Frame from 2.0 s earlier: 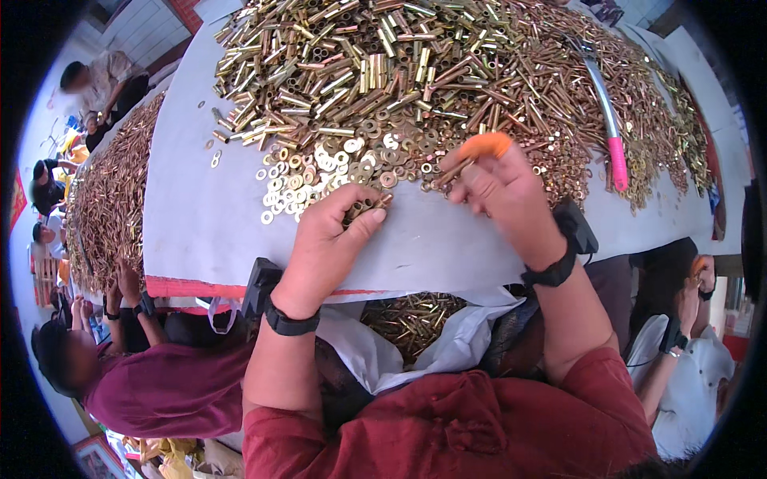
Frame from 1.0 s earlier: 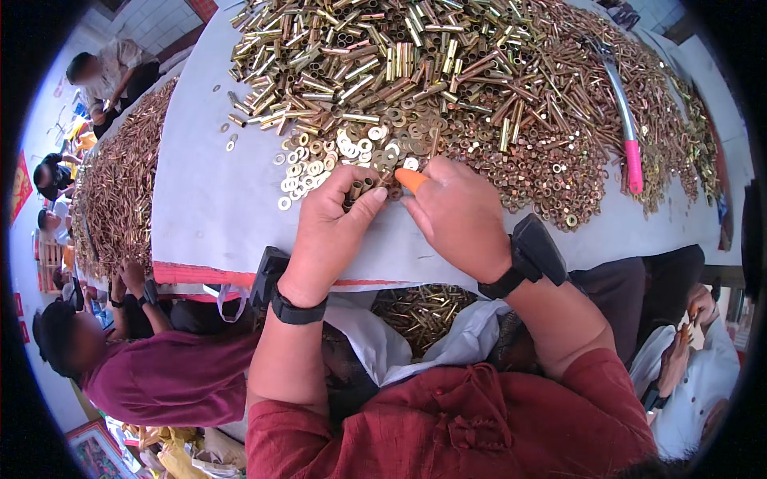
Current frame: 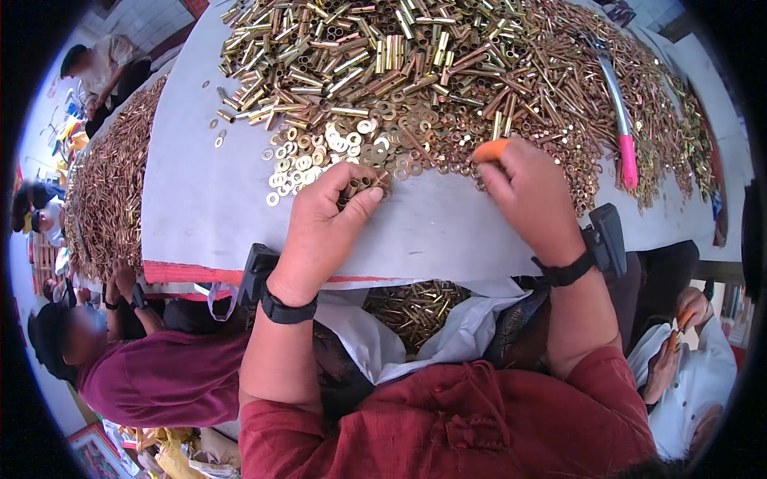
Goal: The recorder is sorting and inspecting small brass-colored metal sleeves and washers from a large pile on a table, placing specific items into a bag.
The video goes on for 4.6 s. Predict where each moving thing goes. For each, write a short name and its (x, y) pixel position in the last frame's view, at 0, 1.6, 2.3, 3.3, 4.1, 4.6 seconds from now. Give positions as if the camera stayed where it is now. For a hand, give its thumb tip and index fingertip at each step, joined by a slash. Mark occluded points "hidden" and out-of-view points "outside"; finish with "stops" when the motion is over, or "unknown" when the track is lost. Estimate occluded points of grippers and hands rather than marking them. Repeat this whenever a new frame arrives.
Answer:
bunch of brass sleeves: (360, 188) (383, 340) (403, 377) (407, 385) (405, 383) (390, 369)
left hand: (374, 194)/(374, 187) (396, 346)/(390, 333) (413, 387)/(406, 377) (418, 393)/(411, 387) (415, 393)/(408, 385) (403, 384)/(404, 372)
right hand: (485, 170)/(484, 156) (459, 176)/(455, 170) (424, 368)/(420, 361) (430, 389)/(428, 382) (426, 385)/(423, 378) (435, 376)/(422, 354)

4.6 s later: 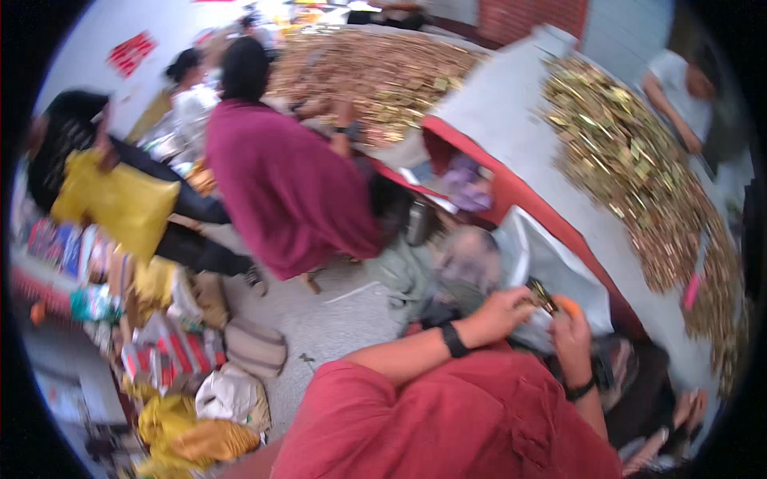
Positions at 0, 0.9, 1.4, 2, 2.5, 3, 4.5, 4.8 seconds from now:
bunch of brass sleeves: (533, 296) (516, 287) (527, 317) (510, 275) (415, 257) hidden hidden hidden
white woven sack with green print: (549, 273) (549, 273) (549, 273) (547, 292) (529, 298) (547, 305) (523, 325) (518, 324)
left hand: (534, 310)/(536, 307) (525, 288)/(528, 287) (534, 323)/(535, 324) (521, 277)/(519, 284) (430, 254)/(429, 259) (435, 301)/(443, 308) (455, 290)/(457, 295) (440, 286)/(442, 291)
right hand: (557, 317)/(554, 302) (544, 322)/(544, 297) (543, 327)/(544, 316) (569, 309)/(577, 288) (506, 334)/(494, 323) (507, 348)/(500, 339) (538, 344)/(568, 330) (534, 349)/(563, 347)

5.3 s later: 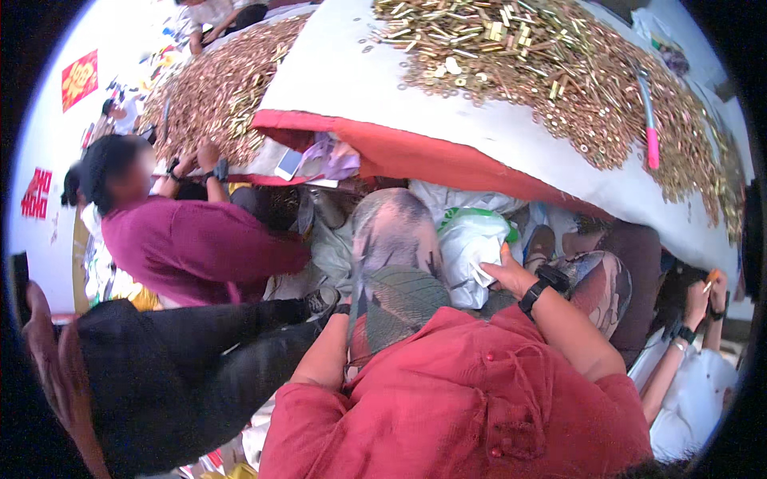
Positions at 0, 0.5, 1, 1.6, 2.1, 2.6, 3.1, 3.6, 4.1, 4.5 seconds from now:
white woven sack with green print: (475, 254) (491, 252) (474, 261) (474, 261) (474, 261) (472, 255) (465, 245) (391, 247) stops
left hand: (357, 277)/(362, 279) (372, 280)/(367, 280) (332, 275)/(333, 271) (258, 151)/(301, 153) (427, 291)/(440, 268) (449, 234)/(456, 226) (436, 254)/(431, 247) (337, 271)/(336, 275) (321, 282)/(321, 284) (317, 286)/(318, 287)
right hand: (478, 267)/(493, 247) (498, 275)/(514, 255) (516, 315)/(521, 273) (600, 255)/(601, 244) (593, 253)/(600, 247) (465, 240)/(469, 206) (442, 280)/(436, 249) (543, 191)/(543, 162) (544, 186)/(540, 162) (547, 182)/(542, 157)

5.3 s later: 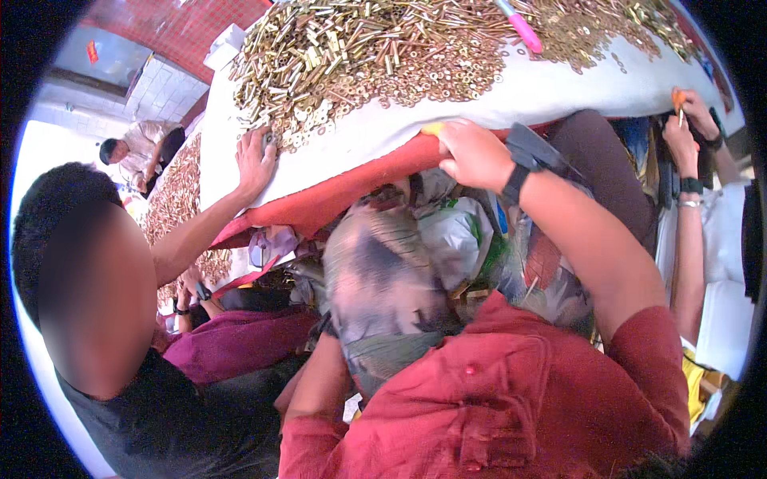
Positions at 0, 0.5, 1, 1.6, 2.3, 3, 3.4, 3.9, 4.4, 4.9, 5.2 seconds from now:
bunch of brass sleeves: hidden hidden (398, 282) (414, 269) (362, 287) (349, 277) (354, 284) (360, 294) (366, 304) (296, 349) (289, 347)
left hand: (389, 283)/(394, 281) (432, 278)/(438, 274) (410, 281)/(411, 275) (425, 270)/(425, 259) (368, 283)/(368, 278) (354, 273)/(355, 268) (361, 295)/(363, 288) (383, 279)/(398, 265) (377, 310)/(384, 305) (368, 325)/(366, 328) (350, 296)/(351, 297)
right hand: (447, 158)/(429, 130) (507, 165)/(489, 136) (503, 154)/(493, 133) (505, 151)/(497, 133) (508, 150)/(500, 128) (483, 145)/(449, 105) (483, 135)/(454, 98) (480, 138)/(452, 102) (478, 140)/(448, 105) (486, 137)/(458, 100) (480, 135)/(452, 98)

